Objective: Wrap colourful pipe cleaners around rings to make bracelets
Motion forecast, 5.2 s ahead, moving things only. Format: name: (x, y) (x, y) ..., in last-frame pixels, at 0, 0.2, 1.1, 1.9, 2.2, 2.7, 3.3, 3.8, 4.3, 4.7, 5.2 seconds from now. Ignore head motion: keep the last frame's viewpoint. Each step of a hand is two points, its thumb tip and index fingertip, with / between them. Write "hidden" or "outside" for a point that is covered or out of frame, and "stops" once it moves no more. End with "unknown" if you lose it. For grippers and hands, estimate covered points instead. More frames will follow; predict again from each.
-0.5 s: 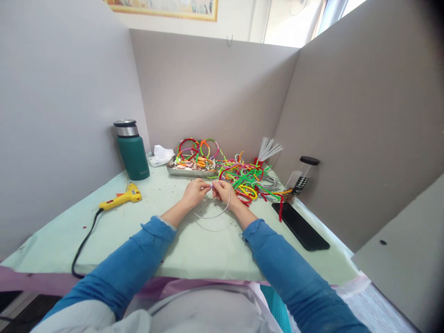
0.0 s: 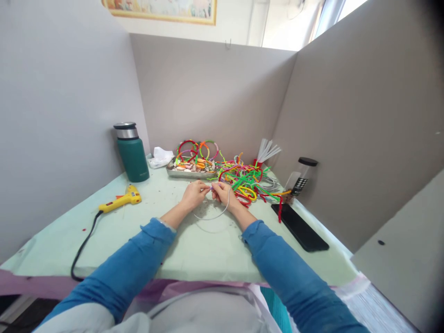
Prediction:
thin white ring: (210, 202) (210, 201) (211, 201) (213, 202) (212, 199) (211, 199) (214, 200) (219, 204) (218, 204) (216, 203) (212, 200)
purple pipe cleaner: (210, 189) (210, 188) (210, 187) (214, 187) (212, 194) (213, 195) (214, 199) (215, 199) (216, 197) (213, 189) (210, 189)
left hand: (209, 189)/(211, 189) (209, 189)/(211, 189) (209, 189)/(209, 191) (212, 191)/(211, 194) (214, 191)/(211, 196) (215, 191)/(210, 197) (215, 192)/(211, 198) (215, 195)/(213, 196) (213, 193)/(214, 192) (212, 191)/(212, 196) (214, 190)/(209, 196)

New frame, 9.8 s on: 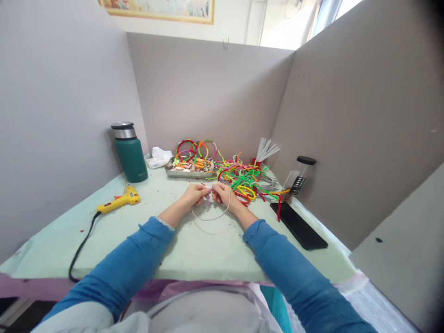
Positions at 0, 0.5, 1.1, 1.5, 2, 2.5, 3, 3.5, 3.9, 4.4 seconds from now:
purple pipe cleaner: (209, 196) (210, 197) (210, 194) (210, 192) (212, 196) (211, 190) (207, 189) stops

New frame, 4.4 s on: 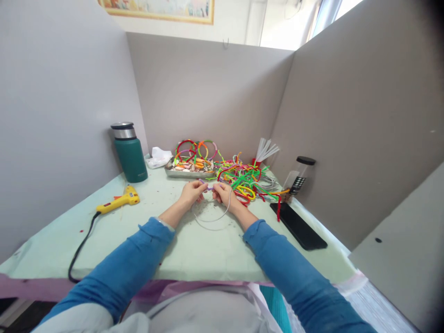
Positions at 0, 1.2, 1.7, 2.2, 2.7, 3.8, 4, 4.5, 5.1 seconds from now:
purple pipe cleaner: (207, 187) (210, 189) (210, 189) (211, 190) (209, 194) stops
left hand: (210, 184)/(207, 190) (209, 190)/(210, 189) (209, 190)/(211, 190) (209, 190)/(209, 193) (212, 190)/(210, 194) (212, 191)/(209, 195) (211, 191)/(209, 195) (209, 196)/(209, 194) (210, 195)/(209, 195)

